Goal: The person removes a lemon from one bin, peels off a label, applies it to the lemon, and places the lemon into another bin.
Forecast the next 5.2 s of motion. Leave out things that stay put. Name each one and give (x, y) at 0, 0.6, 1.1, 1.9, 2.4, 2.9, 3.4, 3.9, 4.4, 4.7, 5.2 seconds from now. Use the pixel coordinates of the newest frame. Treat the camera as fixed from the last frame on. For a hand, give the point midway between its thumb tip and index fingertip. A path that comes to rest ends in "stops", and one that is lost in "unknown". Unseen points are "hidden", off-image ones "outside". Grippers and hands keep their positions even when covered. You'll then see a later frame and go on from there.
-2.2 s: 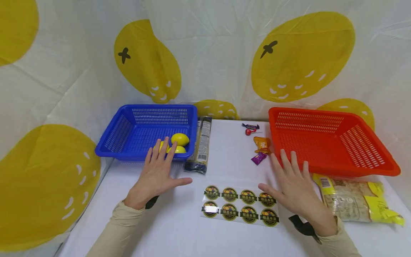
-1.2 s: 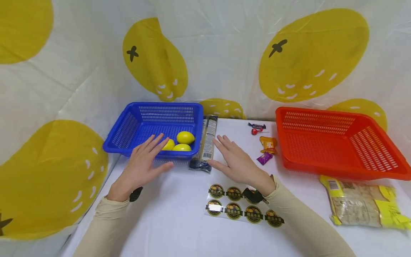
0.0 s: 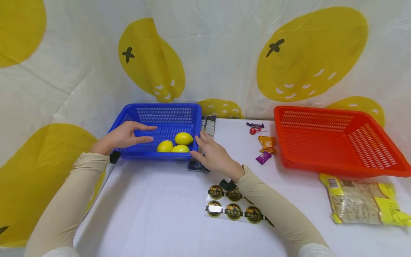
yellow lemon: (165, 147) (165, 147) (165, 147) (165, 147) (166, 147) (164, 146) (163, 144) (159, 138) (160, 138) (165, 140) (185, 146)
left hand: (158, 135) (162, 140) (166, 144) (171, 148) (172, 148) (170, 148) (169, 144) (166, 137) (165, 137) (171, 139) (191, 145)

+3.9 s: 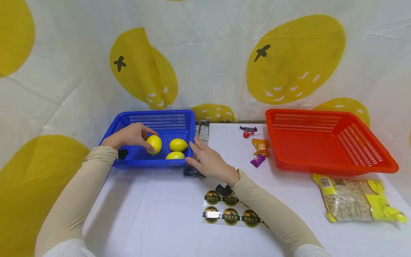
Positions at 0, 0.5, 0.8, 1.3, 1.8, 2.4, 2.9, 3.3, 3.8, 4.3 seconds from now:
yellow lemon: (153, 144) (154, 144) (160, 146) (180, 151) (202, 157) (215, 157) (221, 158) (226, 158) (227, 160) (226, 162)
left hand: (160, 143) (160, 143) (165, 145) (185, 150) (208, 156) (220, 156) (225, 157) (226, 159) (225, 160) (225, 164)
right hand: (192, 151) (194, 154) (197, 155) (203, 157) (210, 160) (221, 159) (230, 160) (234, 160) (236, 160) (237, 162)

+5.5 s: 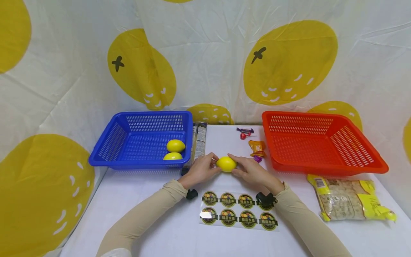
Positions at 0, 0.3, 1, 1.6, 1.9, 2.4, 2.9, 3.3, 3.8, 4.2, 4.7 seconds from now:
left hand: (224, 166) (224, 166) (224, 165) (223, 165) (221, 166) (217, 172) (216, 179) (214, 184) (216, 189) (218, 192) (220, 194)
right hand: (234, 164) (234, 164) (234, 164) (236, 162) (240, 163) (246, 172) (242, 183) (237, 192) (236, 197) stops

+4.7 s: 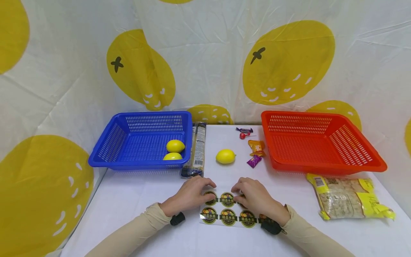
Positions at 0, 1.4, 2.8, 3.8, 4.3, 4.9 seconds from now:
left hand: (220, 193) (219, 194) (230, 197) (231, 197) (231, 199) (232, 201)

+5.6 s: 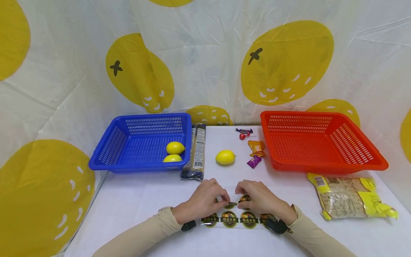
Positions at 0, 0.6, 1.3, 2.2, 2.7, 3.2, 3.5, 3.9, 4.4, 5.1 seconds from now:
yellow lemon: (225, 157) (225, 157) (225, 157) (225, 157) (225, 157) (225, 157) (225, 158) (226, 164) (227, 167) (227, 169)
round black and gold sticker: (231, 204) (232, 203) (229, 198) (224, 193) (222, 191) (222, 187) (221, 187) (222, 183) (226, 172) (227, 169)
left hand: (233, 205) (233, 206) (230, 198) (225, 193) (224, 191) (223, 187) (222, 186) (223, 183) (227, 171) (229, 165)
right hand: (242, 203) (241, 202) (241, 201) (237, 162) (233, 156) (228, 157) (228, 158) (229, 164) (229, 169) (229, 171)

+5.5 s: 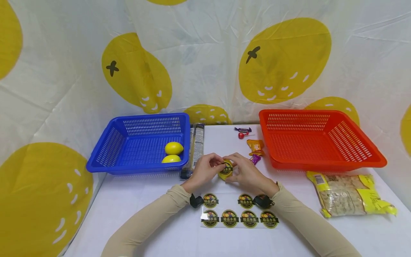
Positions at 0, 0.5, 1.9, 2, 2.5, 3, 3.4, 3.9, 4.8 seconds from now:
right hand: (228, 170) (228, 170) (230, 161) (230, 161) (230, 163) stops

